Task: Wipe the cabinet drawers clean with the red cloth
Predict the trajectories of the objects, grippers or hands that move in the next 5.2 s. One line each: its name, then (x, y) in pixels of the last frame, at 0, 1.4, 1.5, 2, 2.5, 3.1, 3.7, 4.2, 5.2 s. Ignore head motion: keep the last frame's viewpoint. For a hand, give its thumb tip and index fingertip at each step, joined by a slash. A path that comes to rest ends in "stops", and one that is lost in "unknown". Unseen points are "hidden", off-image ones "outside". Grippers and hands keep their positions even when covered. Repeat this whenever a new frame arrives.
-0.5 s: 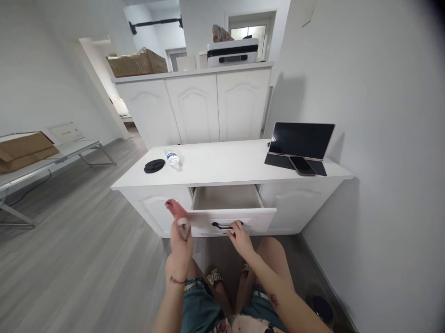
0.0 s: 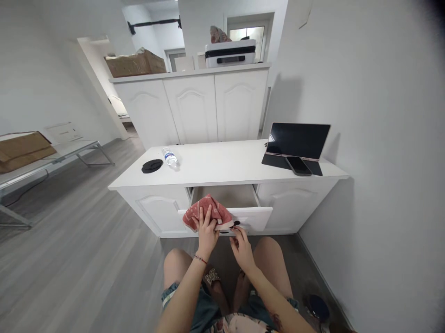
red patterned cloth: (207, 213) (248, 234) (241, 235) (199, 234) (210, 224) (241, 219) (193, 214) (197, 257) (209, 281)
white drawer with black handle: (227, 218) (222, 215) (222, 215) (222, 215) (222, 215) (222, 215) (222, 217) (223, 208) (224, 196)
left hand: (216, 228)/(219, 225) (243, 243)/(250, 240) (233, 243)/(241, 239) (195, 244)/(204, 239) (206, 236)/(213, 231) (234, 235)/(243, 233) (193, 230)/(200, 225) (193, 257)/(197, 249) (198, 284)/(197, 270)
right hand: (233, 238)/(230, 229) (241, 283)/(235, 283) (241, 282)/(235, 283) (239, 284)/(232, 286) (236, 270)/(229, 269) (232, 243)/(228, 237) (227, 228)/(223, 227) (226, 216)/(223, 215) (219, 240)/(214, 241)

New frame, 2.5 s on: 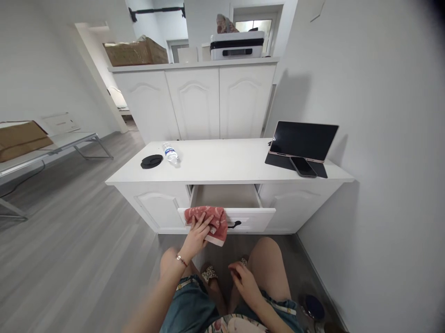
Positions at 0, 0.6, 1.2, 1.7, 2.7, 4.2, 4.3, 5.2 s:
red patterned cloth: (210, 223) (242, 219) (193, 213) (196, 256) (207, 282) hidden (219, 257) (216, 303)
white drawer with black handle: (229, 218) (229, 218) (225, 219) (225, 208) (224, 195) stops
left hand: (205, 235)/(212, 231) (234, 237)/(245, 234) (193, 229)/(200, 224) (191, 257)/(196, 248) (196, 285)/(195, 270) unknown
right hand: (235, 271)/(228, 269) (232, 243)/(228, 237) (227, 228)/(224, 226) (226, 216)/(224, 215) (219, 240)/(213, 241) unknown

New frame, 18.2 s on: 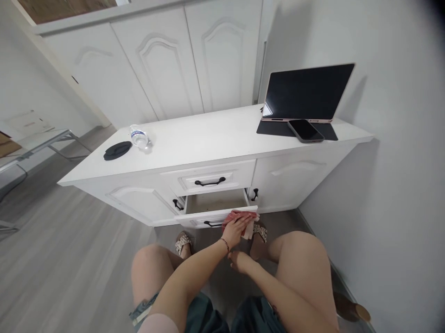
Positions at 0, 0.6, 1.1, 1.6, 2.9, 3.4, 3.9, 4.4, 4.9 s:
red patterned cloth: (241, 223) (227, 229) (215, 226) (194, 226) hidden hidden (236, 210) (190, 224) (165, 244)
left hand: (243, 232)/(253, 219) (235, 237)/(240, 226) (217, 240)/(229, 229) (193, 235)/(202, 221) unknown
right hand: (225, 223)/(220, 219) (234, 260)/(230, 260) (226, 258)/(223, 259) (226, 262)/(223, 263) (227, 261)/(224, 262) (229, 262)/(224, 262) (224, 263)/(224, 261) (227, 245)/(222, 237) (226, 224)/(222, 221)

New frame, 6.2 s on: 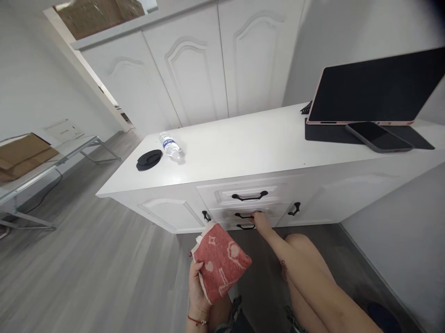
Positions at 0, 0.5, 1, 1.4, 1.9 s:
red patterned cloth: (219, 261) (220, 255) (227, 249) (228, 248) (247, 243)
left hand: (204, 262)/(203, 252) (209, 257)/(208, 248) (217, 252)/(213, 241) (217, 248)/(214, 242) (232, 241)/(235, 236)
right hand: (251, 219)/(250, 219) (241, 233)/(241, 221) (268, 225)/(262, 221) (252, 201)/(247, 198) (251, 200)/(247, 200)

